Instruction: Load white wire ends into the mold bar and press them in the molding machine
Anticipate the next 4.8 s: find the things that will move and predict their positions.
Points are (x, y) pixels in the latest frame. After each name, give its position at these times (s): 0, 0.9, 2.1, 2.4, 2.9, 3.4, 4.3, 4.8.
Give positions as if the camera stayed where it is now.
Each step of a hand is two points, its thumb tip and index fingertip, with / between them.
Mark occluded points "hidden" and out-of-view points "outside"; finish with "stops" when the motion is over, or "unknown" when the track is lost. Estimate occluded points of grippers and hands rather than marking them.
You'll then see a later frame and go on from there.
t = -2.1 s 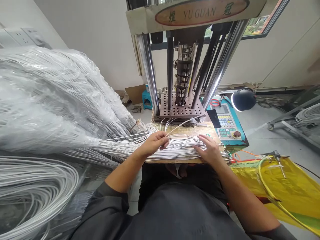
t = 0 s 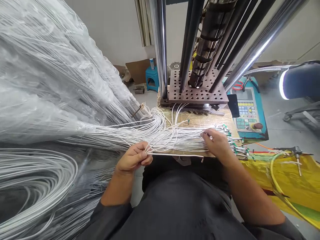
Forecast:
small bunch of white wires with green tips: (182, 155) (190, 152) (207, 86) (228, 113) (236, 158) (212, 128) (220, 139) (229, 148)
left hand: (147, 153)/(148, 154) (176, 160)/(174, 159) (186, 117)/(182, 121) (217, 140)/(206, 141) (240, 170)/(230, 170) (212, 135)/(210, 138) (222, 145)/(217, 147) (229, 152)/(223, 155)
right hand: (202, 133)/(199, 135) (238, 148)/(237, 147) (251, 139)/(248, 139) (267, 147)/(260, 138) (256, 147)/(248, 141) (238, 135)/(234, 129) (234, 135)/(230, 131) unknown

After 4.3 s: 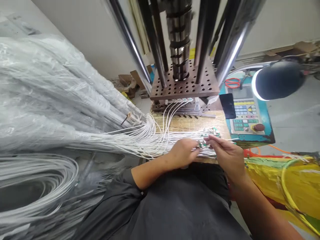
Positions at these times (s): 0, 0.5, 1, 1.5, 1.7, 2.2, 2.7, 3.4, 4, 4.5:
slotted metal mold bar: (195, 116) (195, 116) (196, 115) (189, 135) (191, 137) (192, 140) (193, 140) stops
small bunch of white wires with green tips: (200, 145) (207, 154) (179, 133) (189, 146) (191, 151) (194, 155) (195, 153) (190, 145) (187, 143) (188, 143)
left hand: (202, 150)/(197, 152) (206, 158)/(202, 161) (185, 133)/(184, 140) (188, 150)/(188, 153) (191, 154)/(190, 156) (192, 157)/(191, 159) (194, 157)/(192, 159) (190, 143)/(183, 149) (190, 142)/(184, 143) (189, 143)/(184, 149)

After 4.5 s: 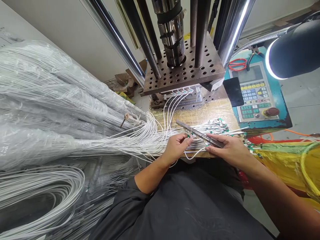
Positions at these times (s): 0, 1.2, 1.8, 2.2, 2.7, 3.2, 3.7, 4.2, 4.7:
left hand: (193, 139)/(189, 145) (196, 145)/(193, 151) (197, 142)/(192, 149) (186, 134)/(186, 142) (187, 135)/(188, 140) (193, 140)/(187, 147) (193, 140)/(189, 146) (191, 137)/(190, 142) (187, 135)/(188, 139)

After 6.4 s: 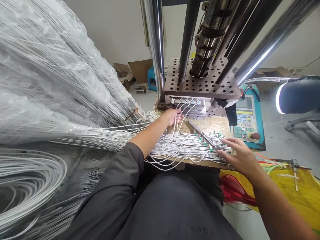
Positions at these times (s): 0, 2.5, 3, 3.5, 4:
slotted metal mold bar: (190, 103) (191, 106) (190, 109) (192, 116) (201, 118)
small bunch of white wires with molded ends: (183, 109) (186, 109) (152, 110) hidden hidden
left hand: (181, 109)/(182, 112) (191, 117)/(186, 120) (162, 108)/(162, 111) (168, 102)/(168, 98) (197, 138)/(204, 135)
right hand: (218, 150)/(219, 140) (197, 98)/(197, 97) (215, 114)/(214, 115) (207, 118)/(207, 118) (211, 152)/(210, 142)

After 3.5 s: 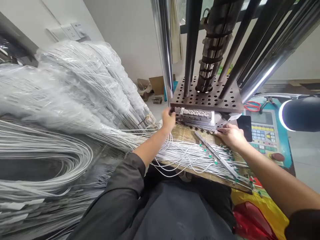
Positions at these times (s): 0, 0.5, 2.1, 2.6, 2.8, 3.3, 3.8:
slotted metal mold bar: (216, 155) (212, 152) (201, 118) (201, 118) (201, 118) (202, 118) (197, 118)
slotted metal mold bar: (199, 127) (208, 132) stops
small bunch of white wires with green tips: (204, 155) (204, 154) (193, 121) (194, 122) (195, 123) (193, 126) (189, 126)
left hand: (176, 113)/(176, 109) (201, 148)/(208, 147) (193, 108)/(191, 107) (191, 110)/(190, 111) (196, 115)/(194, 116) (195, 119)/(198, 115) (191, 118)/(193, 116)
right hand: (215, 131)/(216, 131) (216, 165)/(216, 155) unknown

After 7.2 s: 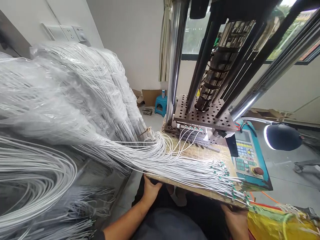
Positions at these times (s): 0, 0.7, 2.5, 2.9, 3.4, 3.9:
left hand: (162, 178)/(150, 168) (163, 179)/(150, 169) (183, 177)/(188, 177) (201, 179)/(200, 177) (203, 178)/(203, 176) (210, 174)/(211, 171)
right hand: (220, 196)/(229, 191) (219, 197)/(229, 194) (256, 190)/(258, 183) (242, 181)/(241, 175) (246, 186)/(246, 181) (245, 187)/(248, 181)

